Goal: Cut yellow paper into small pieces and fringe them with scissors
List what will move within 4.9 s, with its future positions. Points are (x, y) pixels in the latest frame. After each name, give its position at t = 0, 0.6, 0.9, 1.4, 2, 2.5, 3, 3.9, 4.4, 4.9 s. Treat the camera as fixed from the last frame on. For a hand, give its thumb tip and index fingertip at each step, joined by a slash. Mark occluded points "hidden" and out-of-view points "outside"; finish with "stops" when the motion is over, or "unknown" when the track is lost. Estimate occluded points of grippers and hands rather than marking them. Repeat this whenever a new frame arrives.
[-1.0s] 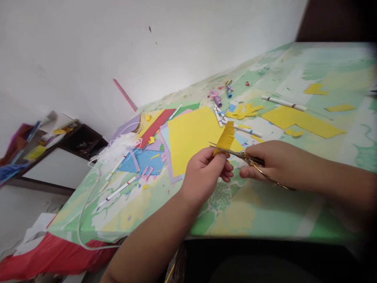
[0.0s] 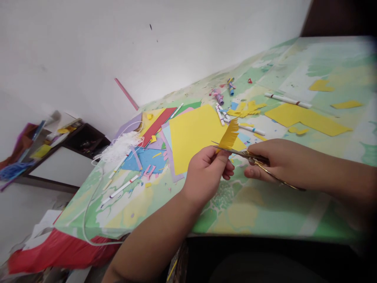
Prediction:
gold-handled scissors: (250, 156) (251, 155) (253, 155) (253, 157) (254, 159) (253, 158) (254, 157) (255, 156) (257, 158) (258, 159)
left hand: (228, 149)/(231, 158) (229, 149)/(231, 160) (228, 148)/(231, 159) (227, 148)/(230, 162) (235, 150)/(233, 164) (233, 150)/(232, 162) (231, 152)/(234, 161) (232, 152)/(234, 159) (234, 154)/(234, 162) (233, 155)/(235, 163)
right hand: (241, 171)/(261, 168) (238, 172)/(265, 167) (240, 171)/(261, 165) (242, 174)/(259, 166) (243, 174)/(259, 170) (243, 172)/(262, 169) (243, 173)/(261, 168) (243, 173)/(268, 166) (246, 175)/(266, 168) (247, 176)/(269, 167)

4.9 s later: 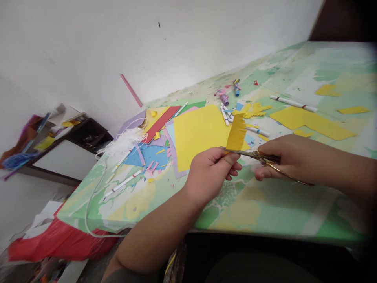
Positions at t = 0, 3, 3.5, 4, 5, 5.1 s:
gold-handled scissors: (263, 159) hidden hidden (320, 82) (244, 153) (246, 151)
long yellow paper strip: (312, 121) (308, 124) (300, 109) (270, 120) (207, 110) (203, 109)
left hand: (239, 154)/(240, 161) (304, 119)/(286, 109) (300, 106)/(291, 102) (279, 119)/(260, 110) (198, 122)/(197, 120) (193, 121)/(191, 120)

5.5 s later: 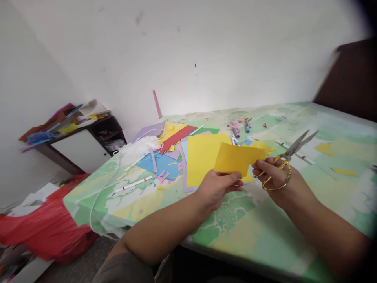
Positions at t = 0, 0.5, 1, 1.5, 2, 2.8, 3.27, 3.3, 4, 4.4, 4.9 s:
gold-handled scissors: (286, 158) (305, 147) (251, 180) (249, 183) (247, 183) (271, 161) (283, 156) (282, 156) (250, 186) (249, 188) (246, 185)
long yellow paper strip: (239, 159) (247, 156) (212, 143) (232, 150) (233, 149) (233, 173) (241, 158) (240, 159) (225, 144) (230, 150) (226, 147)
left hand: (245, 175)/(240, 173) (230, 166)/(227, 171) (213, 150)/(208, 155) (226, 163)/(226, 163) (227, 164)/(225, 163) (219, 171)/(225, 168) (232, 164)/(227, 166) (234, 165)/(228, 167) (218, 152)/(217, 152) (220, 156)/(219, 157) (214, 155)/(209, 164)
right hand: (257, 160)/(267, 163) (274, 153)/(279, 160) (237, 183)/(255, 188) (236, 188)/(253, 192) (235, 189)/(252, 192) (253, 169)/(250, 169) (256, 163)/(262, 164) (256, 162)/(262, 164) (237, 185)/(247, 203) (233, 188)/(242, 203) (235, 183)/(235, 201)

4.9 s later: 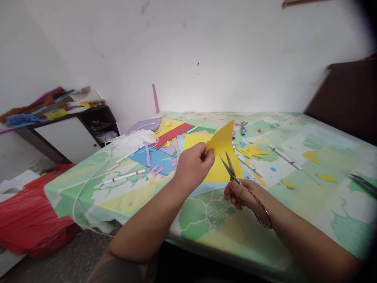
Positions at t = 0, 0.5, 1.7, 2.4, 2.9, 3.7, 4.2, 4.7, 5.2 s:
gold-handled scissors: (239, 183) (237, 186) (238, 184) (239, 185) (239, 187) (237, 187) (235, 186) (239, 185) (247, 186)
long yellow paper strip: (223, 144) (228, 148) (231, 153) (232, 153) (233, 153) (232, 153) (230, 152) (231, 151) (251, 164)
left hand: (210, 151)/(205, 160) (212, 154)/(211, 162) (220, 159)/(212, 167) (224, 160)/(217, 166) (224, 161)/(219, 164) (225, 160)/(222, 167) (224, 158)/(222, 167) (225, 159)/(223, 168) (236, 174)/(234, 184)
right hand: (228, 180)/(227, 198) (232, 182)/(226, 203) (231, 181)/(228, 204) (229, 182)/(227, 200) (229, 185)/(227, 201) (223, 191)/(231, 204) (221, 193)/(232, 204) (229, 188)/(234, 199) (241, 188)/(229, 196)

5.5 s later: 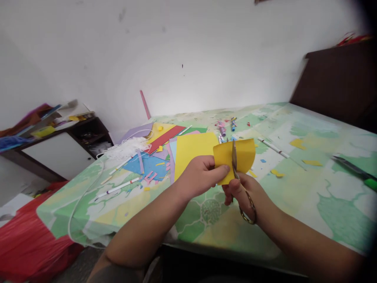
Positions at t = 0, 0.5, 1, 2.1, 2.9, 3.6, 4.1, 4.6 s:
gold-handled scissors: (237, 177) (265, 161) (265, 156) (243, 172) (243, 174) (248, 166) (277, 150) (264, 154)
long yellow paper strip: (240, 156) (269, 144) (307, 203) stops
small yellow paper rectangle: hidden hidden (253, 142) (228, 153) (230, 153) (227, 155) (237, 174) (228, 168)
left hand: (229, 167)/(225, 179) (255, 159)/(253, 165) (255, 153)/(252, 157) (232, 154)/(229, 166) (235, 156)/(232, 170) (234, 159)/(231, 170) (241, 177)/(234, 186) (232, 174)/(229, 180)
right hand: (228, 178)/(228, 194) (255, 158)/(247, 174) (254, 151)/(250, 170) (227, 173)/(226, 177) (227, 175)/(233, 182) (245, 171)/(235, 174) (246, 155)/(251, 157) unknown

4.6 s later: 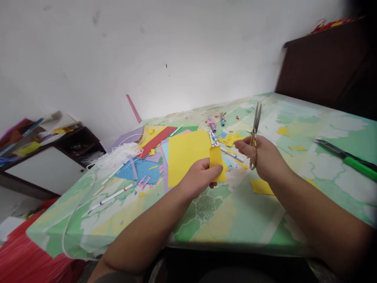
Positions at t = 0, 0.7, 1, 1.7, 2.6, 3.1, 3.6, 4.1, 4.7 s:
gold-handled scissors: (249, 146) (236, 151) (240, 148) (242, 147) (221, 168) (220, 167) (221, 168) stops
small yellow paper rectangle: (217, 164) (218, 162) (215, 162) (230, 165) (199, 158) (201, 157) stops
left hand: (221, 169)/(219, 175) (220, 167)/(215, 174) (213, 160)/(211, 163) (216, 170)/(225, 162) (202, 151)/(200, 147) (206, 154)/(201, 149) (207, 156)/(199, 160) (208, 156)/(201, 157) (210, 158)/(202, 154)

